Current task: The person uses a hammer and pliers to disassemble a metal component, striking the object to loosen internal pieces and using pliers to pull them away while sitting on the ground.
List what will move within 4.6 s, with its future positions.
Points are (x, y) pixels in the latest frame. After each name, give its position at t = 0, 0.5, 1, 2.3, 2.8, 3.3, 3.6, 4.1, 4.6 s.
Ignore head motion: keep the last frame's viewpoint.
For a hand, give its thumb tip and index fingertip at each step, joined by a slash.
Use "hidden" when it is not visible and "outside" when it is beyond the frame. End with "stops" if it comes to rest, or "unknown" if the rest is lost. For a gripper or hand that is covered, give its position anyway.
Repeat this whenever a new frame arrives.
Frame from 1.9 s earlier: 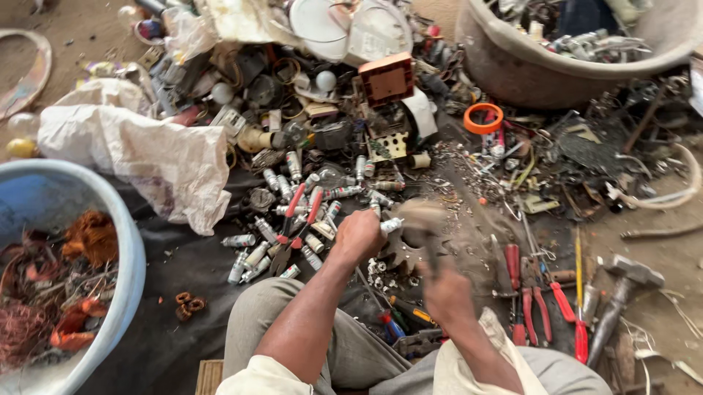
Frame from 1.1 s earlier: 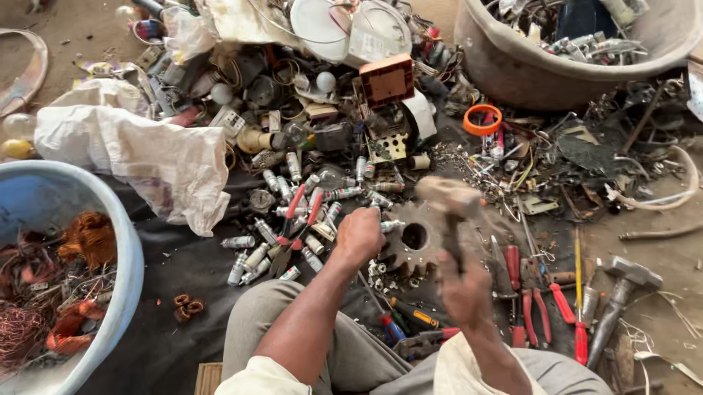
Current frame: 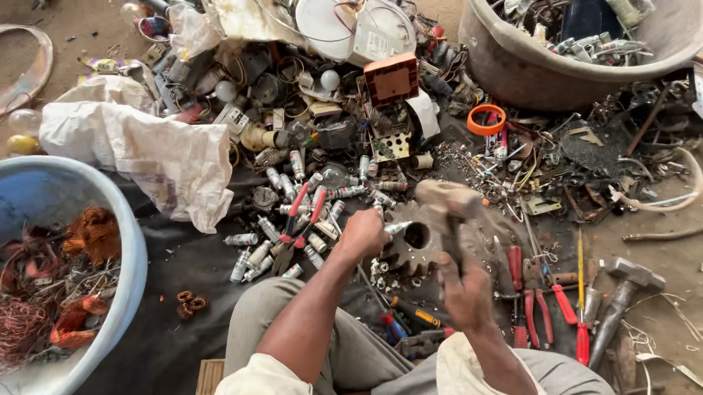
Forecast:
hammer with rusty head and dark handle: (451, 230) (447, 237) (443, 249) stops
small white metal cylindrical component: (393, 228) (393, 226) (391, 225) (417, 240) (402, 237) (402, 239) (400, 227) hidden hidden
left hand: (386, 237)/(377, 231) (381, 234)/(374, 232) (373, 231)/(376, 227) (425, 251)/(421, 232) (406, 216)/(398, 225) (404, 221)/(396, 229) (399, 213)/(391, 227) (381, 191)/(349, 185) (383, 190)/(358, 188)
right hand: (443, 257)/(442, 267) (438, 265)/(447, 265) (438, 257)/(434, 276) (409, 260)/(405, 256) (406, 258)/(410, 237) (410, 253)/(408, 241) (418, 250)/(415, 240) (380, 323)/(387, 313) (413, 310)/(417, 300)

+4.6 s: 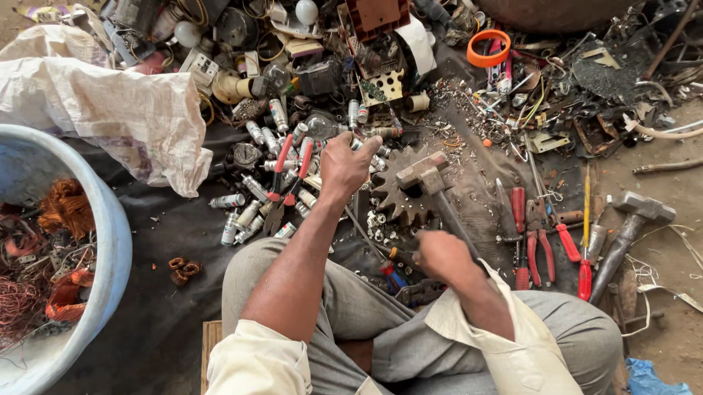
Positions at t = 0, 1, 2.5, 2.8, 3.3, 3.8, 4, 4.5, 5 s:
pliers with red and black handles: (286, 184) (286, 184) (436, 206) (419, 220) (420, 220) (420, 219) (418, 221) (422, 241) (418, 228)
small white metal cylindrical component: hidden (355, 132) (377, 148) (379, 150) (384, 152) (385, 154) (379, 149) (385, 162) (383, 164)
left hand: (382, 134)/(356, 134) (354, 127)/(350, 132) (366, 123)/(369, 132) (372, 121)/(379, 136) (387, 130)/(377, 146) (388, 130)/(380, 145) (393, 140)/(379, 156) (393, 136)/(393, 151) (374, 139)/(377, 157)
right hand: (419, 258)/(423, 248) (529, 232)/(539, 231) (424, 230)/(429, 222) (412, 253)/(406, 246) (411, 251)/(404, 241) (415, 249)/(408, 241) (409, 248)/(408, 246) (426, 278)/(425, 271) (419, 259)/(412, 254)

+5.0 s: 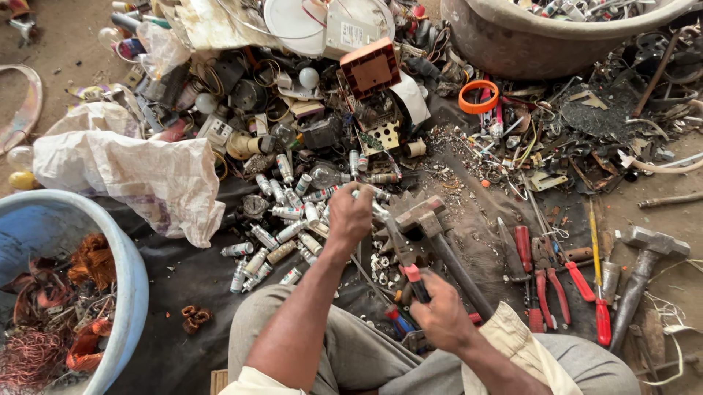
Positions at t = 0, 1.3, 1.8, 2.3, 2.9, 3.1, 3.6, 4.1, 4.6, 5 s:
pliers with red and black handles: (411, 272) (426, 261) (415, 289) (410, 273) (466, 211) (545, 63) (471, 210) (416, 250) (406, 272) (398, 295)
small white metal cylindrical component: (377, 210) (376, 224) (376, 227) (364, 229) (358, 210) (367, 216) (362, 208) (364, 213) (364, 219) (360, 231)
left hand: (367, 186)/(371, 203) (374, 208)/(367, 221) (382, 194)/(383, 210) (370, 183)/(374, 193) (358, 198)/(355, 179) (367, 199)/(367, 184) (340, 172)/(347, 170) (347, 175)/(357, 178) (344, 172)/(351, 184) (345, 170)/(362, 173)
right hand: (418, 303)/(411, 297) (442, 276)/(435, 266) (427, 324)/(402, 306) (415, 293)/(409, 277) (470, 252)/(458, 228) (544, 84)/(529, 68) (469, 229)/(466, 224) (431, 278)/(426, 249) (411, 290)/(406, 279) (413, 327)/(410, 321)

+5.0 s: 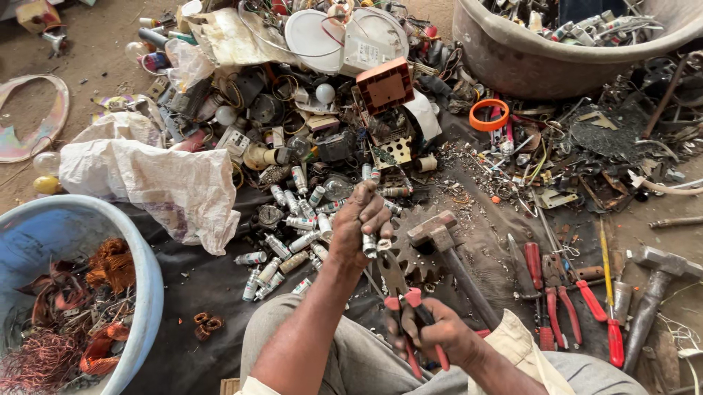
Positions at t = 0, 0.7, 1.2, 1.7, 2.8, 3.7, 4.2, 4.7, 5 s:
pliers with red and black handles: (406, 307) (407, 299) (419, 288) (428, 276) (660, 36) (436, 282) (383, 307) (387, 310) (388, 311)
small white metal cylindrical component: (370, 242) (371, 237) hidden hidden hidden (370, 213) (352, 202) (361, 204) (360, 205)
left hand: (357, 182)/(374, 185) (343, 177)/(367, 182) (365, 192)/(369, 195) (379, 212)/(387, 208) (390, 214)/(402, 196) (368, 183)/(363, 202) (339, 169)/(347, 185) (384, 200)/(365, 192) (379, 191)/(361, 191)
right hand: (421, 339)/(419, 333) (421, 331)/(412, 325) (431, 318)/(419, 311) (430, 300)/(413, 284) (615, 16)/(615, 19) (419, 297)/(412, 290) (380, 330)/(391, 311) (385, 315)/(389, 301) (399, 304)/(408, 303)

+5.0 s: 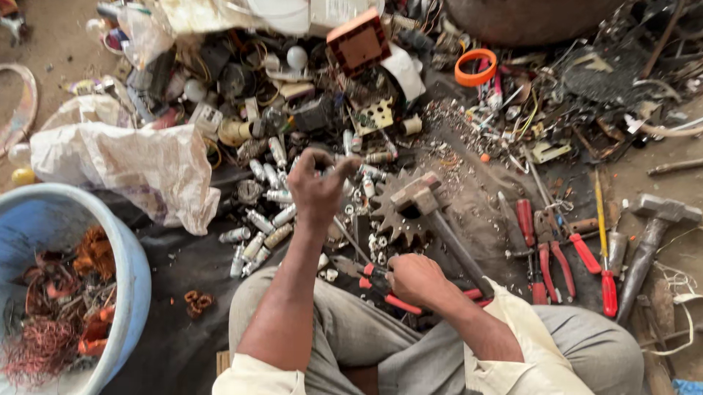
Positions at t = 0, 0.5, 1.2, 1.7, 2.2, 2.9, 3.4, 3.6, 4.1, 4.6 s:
hammer with rusty head and dark handle: (438, 224) (438, 224) (438, 224) (438, 224) (438, 224) (438, 224) (441, 223) (425, 223) (409, 225) (447, 212)
pliers with red and black handles: (373, 282) (369, 298) stops
small white metal cylindrical component: (334, 176) (334, 177) (330, 171) (328, 168) (320, 183) hidden hidden hidden hidden hidden
small white metal cylindrical component: hidden hidden hidden hidden hidden hidden hidden (356, 188) (374, 204) (384, 204)
left hand: (351, 160)/(334, 162) (318, 140)/(326, 152) (298, 137)/(323, 156) (297, 140)/(322, 152) (318, 148)/(325, 153) (288, 153)/(287, 156) (308, 179)/(296, 173) (359, 194)/(356, 181) (375, 216)/(369, 211) (378, 213)/(374, 207)
right hand: (386, 274)/(396, 272) (422, 264)/(423, 265) (407, 281)/(408, 283) (407, 277)/(402, 277) (412, 285)/(414, 280) (493, 103)/(488, 104) (432, 235)/(439, 235) (418, 226)/(420, 235) (411, 247)/(432, 251) (427, 232)/(438, 236)

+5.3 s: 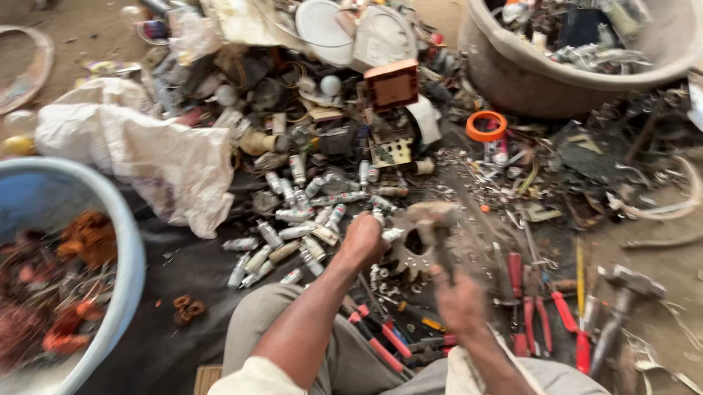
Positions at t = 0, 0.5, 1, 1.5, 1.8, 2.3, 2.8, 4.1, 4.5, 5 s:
hammer with rusty head and dark handle: (440, 244) (438, 240) (437, 245) (428, 250) (448, 242) (443, 246) (434, 252) (450, 241) (431, 248) (590, 290)
small white metal cylindrical component: (391, 234) (394, 229) (400, 222) (394, 229) (398, 227) stops
left hand: (385, 246)/(379, 234) (388, 234)/(387, 225) (388, 235)/(385, 224) (388, 236)/(383, 228) (389, 235)/(386, 232) (382, 236)/(381, 239) stops
right hand: (433, 269)/(445, 277) (434, 261)/(442, 273) (427, 257)/(445, 266) (426, 268)/(440, 271) (438, 263)/(438, 272) (434, 270)/(435, 281) (429, 265)/(426, 281) (447, 268)/(445, 279) (432, 266)/(436, 269) (472, 275)/(455, 280)

